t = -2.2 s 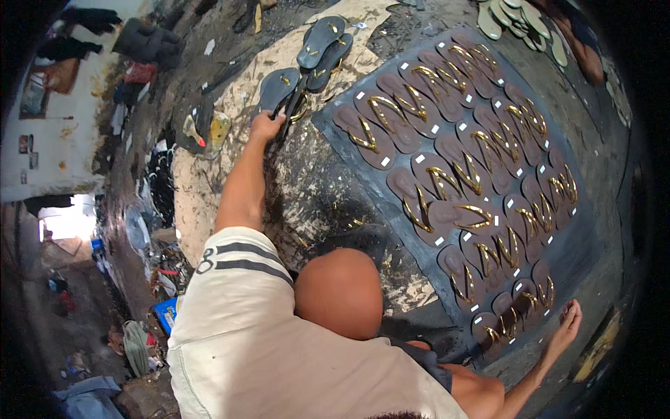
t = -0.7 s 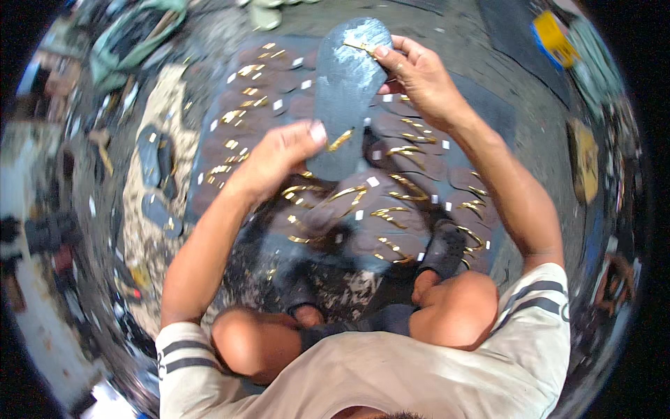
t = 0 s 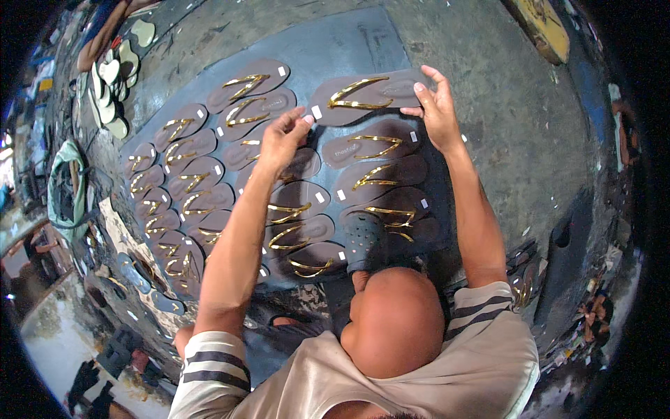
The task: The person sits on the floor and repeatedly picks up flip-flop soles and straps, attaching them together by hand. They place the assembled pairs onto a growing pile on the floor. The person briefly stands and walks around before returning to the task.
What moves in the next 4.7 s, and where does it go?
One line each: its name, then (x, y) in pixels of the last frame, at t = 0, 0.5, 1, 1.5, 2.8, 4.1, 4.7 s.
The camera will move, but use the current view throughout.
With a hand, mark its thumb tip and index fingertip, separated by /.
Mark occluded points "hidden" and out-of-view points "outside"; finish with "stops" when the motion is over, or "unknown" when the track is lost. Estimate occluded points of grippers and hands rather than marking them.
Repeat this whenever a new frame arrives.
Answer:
brown flip-flop with gold straps: (368, 96) (361, 113) (352, 109) stops
brown flip-flop with gold straps: (246, 247) (246, 247) (246, 247) (246, 247) (337, 113) (342, 80) (342, 80)
brown flip-flop with gold straps: (180, 262) (180, 262) (180, 262) (180, 262) (180, 262) (187, 272) (230, 202)
left hand: (308, 117)/(302, 111) (318, 133)/(307, 135) (241, 171)/(229, 159) (215, 250)/(196, 239) (275, 124)/(299, 125) (197, 254)/(185, 252) (190, 191)/(197, 174)
right hand: (417, 84)/(417, 68) (397, 105)/(400, 89) (420, 101)/(428, 91) (305, 97)/(304, 79) (388, 93)/(380, 66) (381, 74)/(386, 61) (216, 185)/(219, 178)

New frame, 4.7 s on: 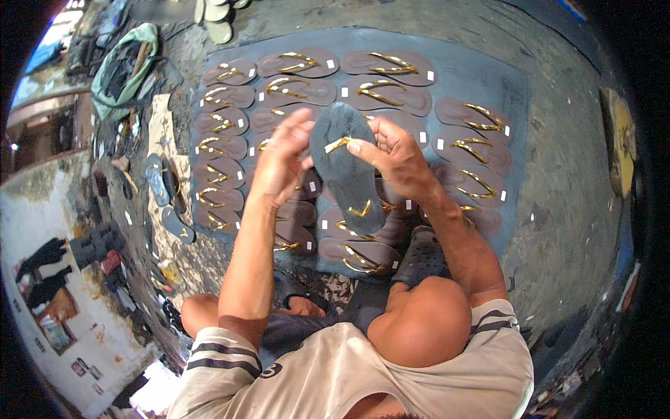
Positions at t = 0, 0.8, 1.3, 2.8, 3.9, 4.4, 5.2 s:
brown flip-flop with gold straps: (348, 168) (494, 83) (483, 92) (466, 78) stops
left hand: (312, 132)/(318, 119) (441, 75)/(433, 70) (436, 84)/(427, 76) (250, 259)/(258, 274) (99, 310)/(106, 303) (106, 309)/(115, 307) (50, 201)/(62, 200)
right hand: (352, 145)/(349, 138) (523, 92)/(526, 83) (506, 106)/(516, 97) outside/(491, 412) outside outside (132, 320)/(199, 317)

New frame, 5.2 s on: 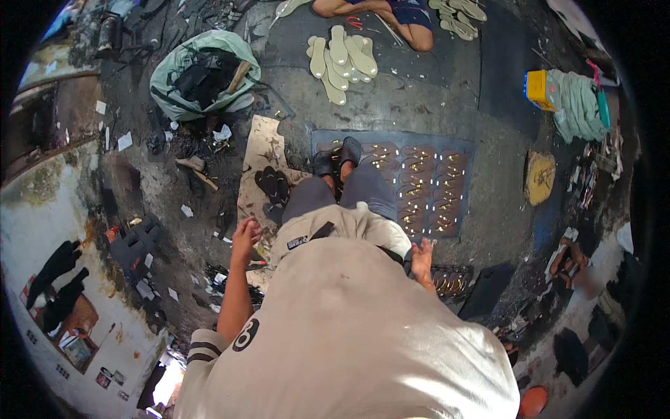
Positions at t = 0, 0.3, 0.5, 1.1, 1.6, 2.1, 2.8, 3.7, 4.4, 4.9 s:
left hand: (253, 215)/(253, 211) (271, 227)/(272, 229) (264, 202)/(264, 200) (311, 223)/(309, 221) (316, 257)/(313, 255) (334, 280)/(331, 276) (331, 290)/(328, 284) (381, 263)/(375, 256) (398, 224)/(393, 220) (395, 201)/(389, 197)
right hand: (412, 242)/(422, 236) (431, 212)/(440, 208) (432, 221)/(443, 216) (469, 222)/(474, 218) (467, 247)/(472, 243) (470, 278)/(467, 273) (457, 294)/(454, 289) (477, 271)/(476, 267) (499, 237)/(498, 232) (500, 228)/(499, 225)

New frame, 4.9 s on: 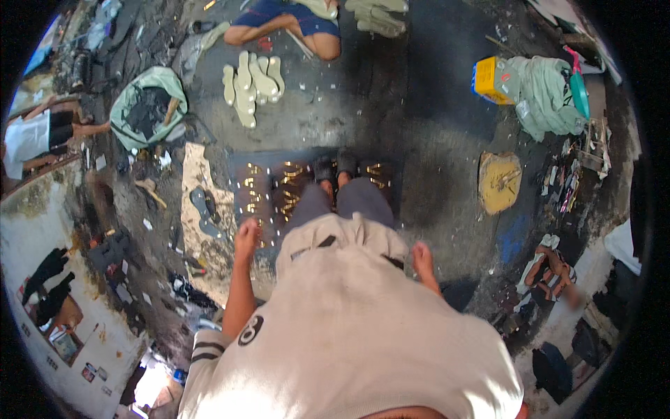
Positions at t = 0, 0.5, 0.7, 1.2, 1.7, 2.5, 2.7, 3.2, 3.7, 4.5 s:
left hand: (255, 224)/(257, 220) (279, 228)/(280, 226) (306, 221)/(307, 221) (316, 231)/(314, 228) (315, 290)/(315, 290) (321, 294)/(320, 289) (330, 288)/(328, 282) (320, 302)/(320, 299) (327, 336)/(325, 332) (328, 360)/(329, 355)
right hand: (414, 249)/(416, 245) (430, 253)/(433, 248) (462, 241)/(460, 239) (455, 263)/(456, 259) (445, 280)/(446, 276) (444, 270)/(445, 264) (447, 275)/(448, 270) (439, 267)/(438, 264) (433, 260)/(432, 257) (221, 293)/(222, 290)

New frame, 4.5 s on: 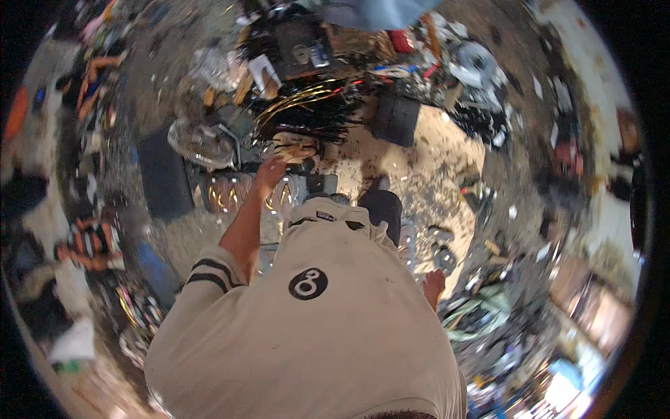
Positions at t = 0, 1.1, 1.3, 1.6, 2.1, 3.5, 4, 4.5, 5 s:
left hand: (285, 161)/(285, 157) (430, 197)/(435, 193) (411, 200)/(410, 194) (389, 221)/(385, 214) (411, 221)/(407, 216) (376, 237)/(377, 230) (379, 243)/(380, 235) (387, 249)/(388, 240) (402, 247)/(400, 238)
right hand: (438, 274)/(437, 267) (311, 140)/(310, 136) (303, 145)/(296, 140) (284, 135)/(275, 133) (332, 216)/(325, 214) (371, 220)/(369, 219) (371, 238)/(371, 239) (374, 251)/(375, 251) (380, 281)/(382, 282)

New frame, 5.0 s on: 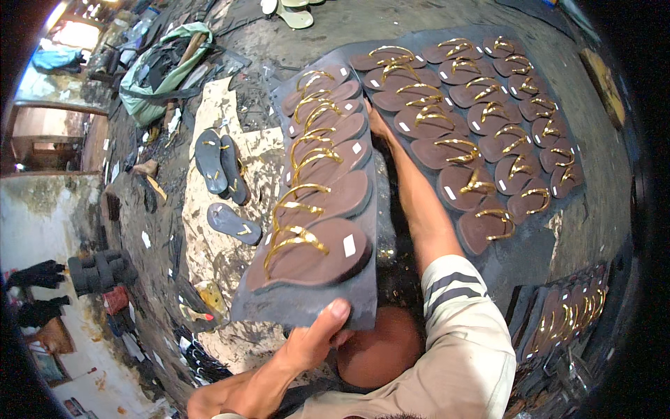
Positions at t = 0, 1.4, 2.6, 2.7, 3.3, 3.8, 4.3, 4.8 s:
long knife with wooden handle: hidden hidden (499, 243) (493, 228) (451, 256) hidden hidden hidden
large dark rubber sheet with flip-flops: (476, 131) (476, 131) (476, 131) (476, 131) (472, 156) (472, 152) (503, 148) (503, 148)
dark rubber strip with flip-flops: (319, 173) (378, 218) (566, 328) stops
left hand: (335, 301)/(342, 304) (143, 248)/(148, 244) (361, 226)/(384, 224) (357, 238)/(390, 234) (449, 209)/(445, 228) (446, 210)/(441, 231) (454, 216)/(447, 235) (441, 247)/(432, 278)
right hand: (364, 100)/(359, 96) (530, 207)/(535, 198) (485, 249)/(488, 241) (474, 236)/(481, 225) (449, 282)/(453, 272) (440, 221)/(440, 220) (444, 192)/(443, 186) (426, 126)/(424, 120)

